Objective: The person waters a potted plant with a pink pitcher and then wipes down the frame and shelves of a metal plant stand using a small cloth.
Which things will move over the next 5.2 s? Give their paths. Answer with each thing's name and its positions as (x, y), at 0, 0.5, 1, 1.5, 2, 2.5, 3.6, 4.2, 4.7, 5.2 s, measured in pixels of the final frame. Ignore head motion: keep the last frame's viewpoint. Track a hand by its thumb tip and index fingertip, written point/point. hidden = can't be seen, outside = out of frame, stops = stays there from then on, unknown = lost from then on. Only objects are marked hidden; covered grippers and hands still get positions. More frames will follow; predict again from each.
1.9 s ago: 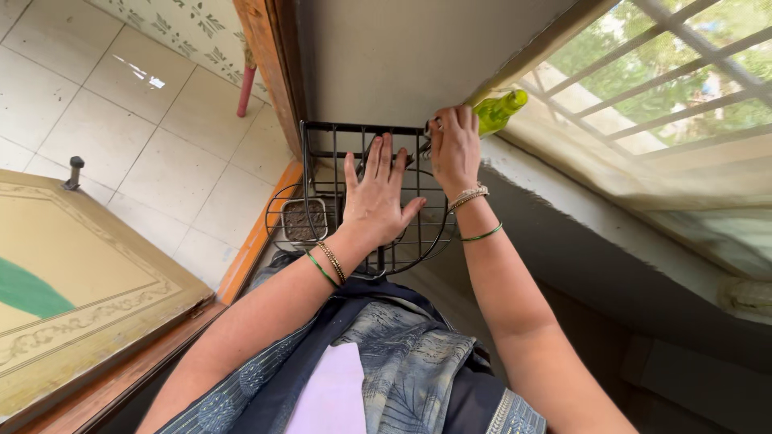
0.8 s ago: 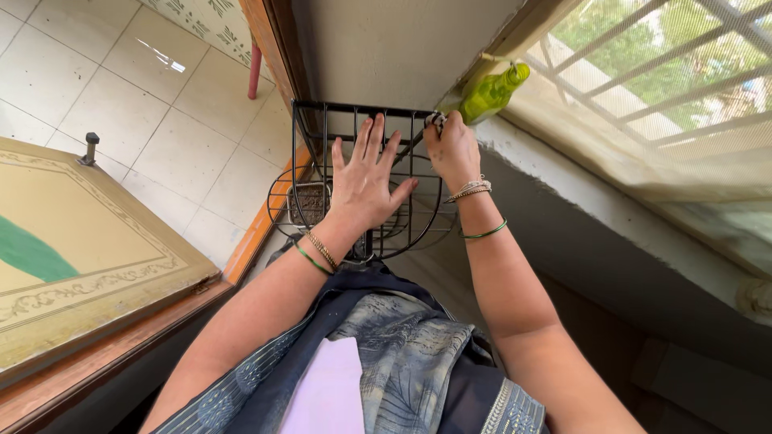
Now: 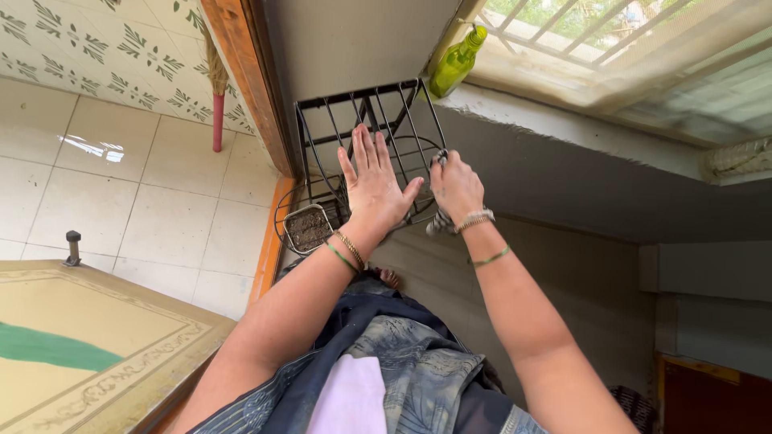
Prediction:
black-and-white striped cloth: (439, 193) (440, 198) (433, 144) (455, 201) (385, 137) (377, 165) (351, 203) (440, 170) (438, 211) (341, 384)
left hand: (421, 180)/(374, 131) (416, 186)/(377, 145) (414, 184)/(379, 145) (394, 178)/(370, 146) (404, 177)/(364, 152) (354, 187)/(311, 167) (338, 234)/(289, 165) (411, 250)/(380, 180) (434, 260)/(406, 193) outside/(394, 421)
right hand: (438, 163)/(449, 166) (439, 174)/(445, 175) (429, 131)/(433, 139) (448, 195)/(449, 195) (398, 168)/(381, 154) (371, 132)/(356, 116) (361, 234)/(342, 229) (463, 190)/(452, 186) (450, 221)/(437, 212) (364, 385)/(340, 394)

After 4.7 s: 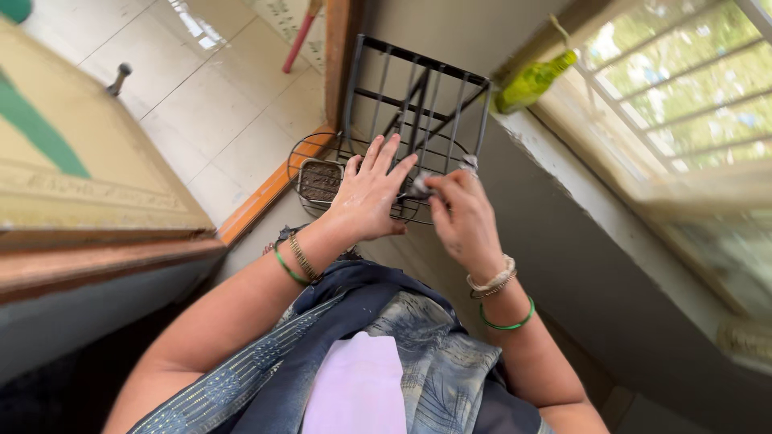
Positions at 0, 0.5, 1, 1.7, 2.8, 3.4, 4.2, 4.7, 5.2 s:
black-and-white striped cloth: (428, 183) (233, 271) outside outside outside (291, 304) (387, 163) (384, 175) (394, 200)
left hand: (401, 234)/(411, 155) (235, 406)/(269, 350) outside outside outside (288, 310)/(285, 298) (373, 208)/(373, 148) (363, 209)/(374, 144) (372, 209)/(364, 179)
right hand: (434, 199)/(427, 183) (256, 287)/(226, 278) outside outside outside (299, 321)/(294, 290) (382, 184)/(386, 178) (385, 186)/(389, 182) (393, 224)/(399, 204)

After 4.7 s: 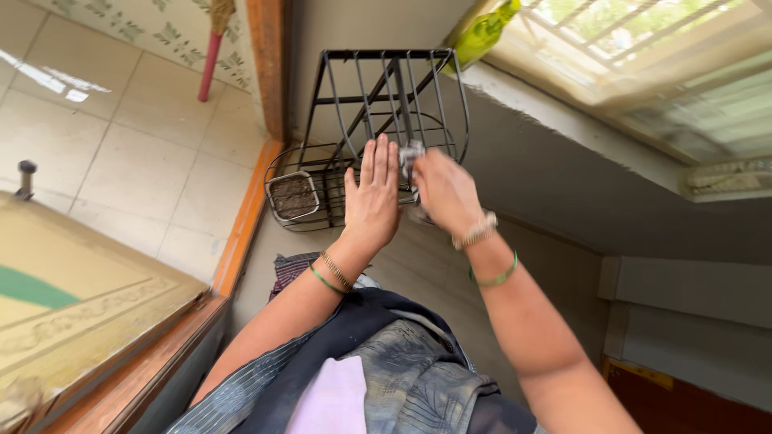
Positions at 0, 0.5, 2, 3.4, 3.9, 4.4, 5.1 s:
black-and-white striped cloth: (411, 166) (410, 185) (385, 137) (385, 115) (386, 124) (388, 131) (406, 146)
left hand: (398, 205)/(391, 142) (408, 201)/(387, 178) (377, 154)/(367, 122) (393, 151)/(373, 125) (395, 152)/(379, 124) (396, 151)/(376, 122) (399, 154)/(389, 129)
right hand: (417, 176)/(418, 171) (420, 207)/(415, 186) (389, 141)/(386, 132) (389, 120)/(386, 112) (387, 125)/(380, 114) (386, 132)/(380, 120) (407, 143)/(403, 133)

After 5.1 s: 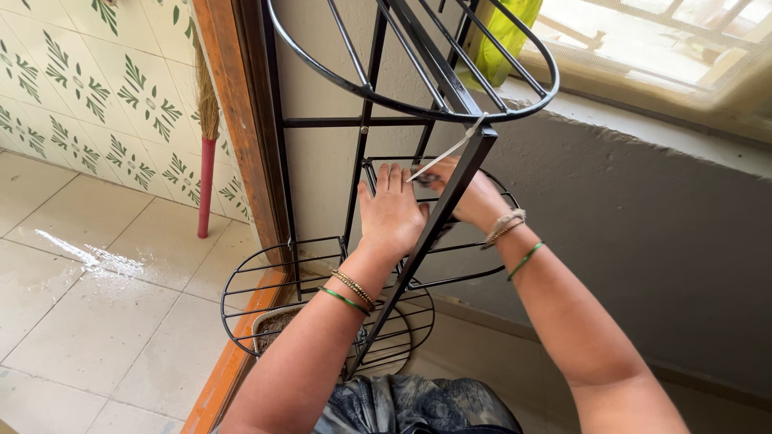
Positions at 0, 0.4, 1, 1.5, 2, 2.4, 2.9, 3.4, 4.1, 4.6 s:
black-and-white striped cloth: (432, 193) (468, 201) (452, 196) (464, 204) (463, 202) (431, 164) (426, 179) (371, 144) (424, 192) (412, 186)
left hand: (422, 206)/(402, 171) (455, 234)/(404, 169) (456, 232)/(405, 170) (455, 231)/(404, 167) (454, 233)/(402, 167) (447, 232)/(400, 175) (450, 232)/(401, 168) (434, 217)/(401, 177) (443, 231)/(376, 152) (442, 236)/(392, 150)
right hand: (433, 187)/(423, 172) (454, 158)/(451, 151) (438, 164)/(434, 150) (472, 168)/(470, 163) (442, 160)/(441, 149) (433, 164)/(427, 157) (430, 133)/(419, 104) (374, 128)/(370, 102) (457, 183)/(446, 170) (418, 189)/(413, 175)

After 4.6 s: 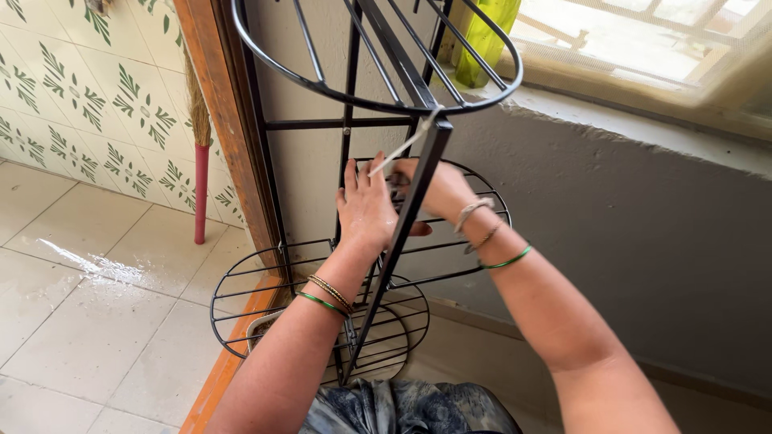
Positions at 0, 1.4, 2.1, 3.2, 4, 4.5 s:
black-and-white striped cloth: (399, 187) (408, 225) (485, 211) (439, 233) (495, 199) (477, 178)
left hand: (428, 236)/(377, 151) (390, 163)/(388, 159) (394, 178)/(395, 172) (416, 203)/(393, 174) (434, 240)/(426, 189) (428, 232)/(423, 193)
right hand: (405, 190)/(401, 176) (414, 214)/(406, 206) (501, 193)/(497, 179) (460, 248)/(457, 228) (496, 172)/(498, 153) (469, 149)/(471, 147)

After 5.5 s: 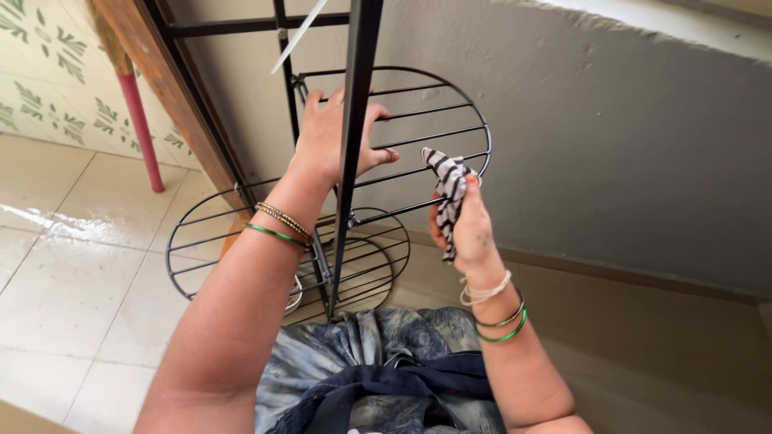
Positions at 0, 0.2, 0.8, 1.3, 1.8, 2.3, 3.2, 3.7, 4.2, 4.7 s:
black-and-white striped cloth: (449, 193) (403, 220) (306, 194) (215, 67) outside outside outside outside outside (177, 87)
left hand: (399, 159)/(385, 115) (397, 171)/(385, 111) (294, 181)/(313, 154) (258, 15)/outside outside outside outside outside outside (219, 43)/(194, 15)
right hand: (477, 179)/(438, 201) (421, 219)/(404, 241) (310, 186)/(353, 158) (335, 173)/(347, 157) (342, 55)/(338, 58) (298, 82)/(295, 23) (308, 83)/(298, 8) (283, 68)/outside (282, 64)/outside (281, 72)/outside

